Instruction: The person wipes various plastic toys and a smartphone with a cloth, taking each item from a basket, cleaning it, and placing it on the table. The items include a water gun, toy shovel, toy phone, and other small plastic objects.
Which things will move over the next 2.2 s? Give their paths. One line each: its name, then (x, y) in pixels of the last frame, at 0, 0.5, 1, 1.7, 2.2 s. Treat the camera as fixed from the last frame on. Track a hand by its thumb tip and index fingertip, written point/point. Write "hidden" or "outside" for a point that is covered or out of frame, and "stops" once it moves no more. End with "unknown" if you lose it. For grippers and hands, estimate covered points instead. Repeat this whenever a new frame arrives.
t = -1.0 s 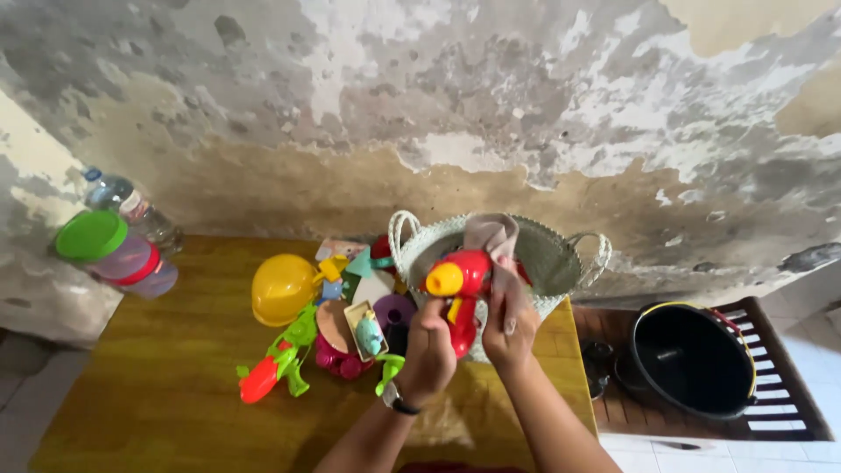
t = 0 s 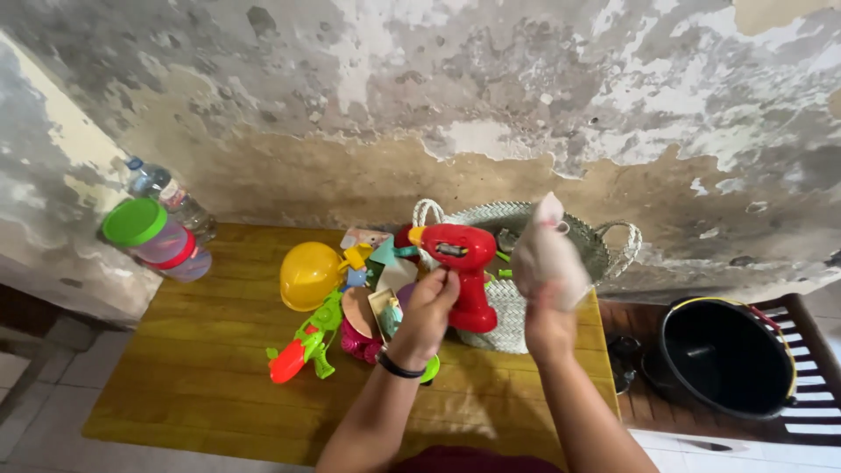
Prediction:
red toy drill: (464, 269) (438, 271) (446, 296) (426, 256) (424, 267)
pale pink cloth: (548, 256) (471, 319) (465, 250) (456, 273) (481, 306)
left hand: (457, 272)/(471, 265) (417, 274)/(434, 279) (462, 280)/(476, 281) (426, 259)/(465, 258) (403, 266)/(444, 275)
right hand: (558, 286)/(538, 245) (490, 343)/(458, 327) (474, 308)/(446, 251) (458, 322)/(440, 290) (464, 370)/(472, 326)

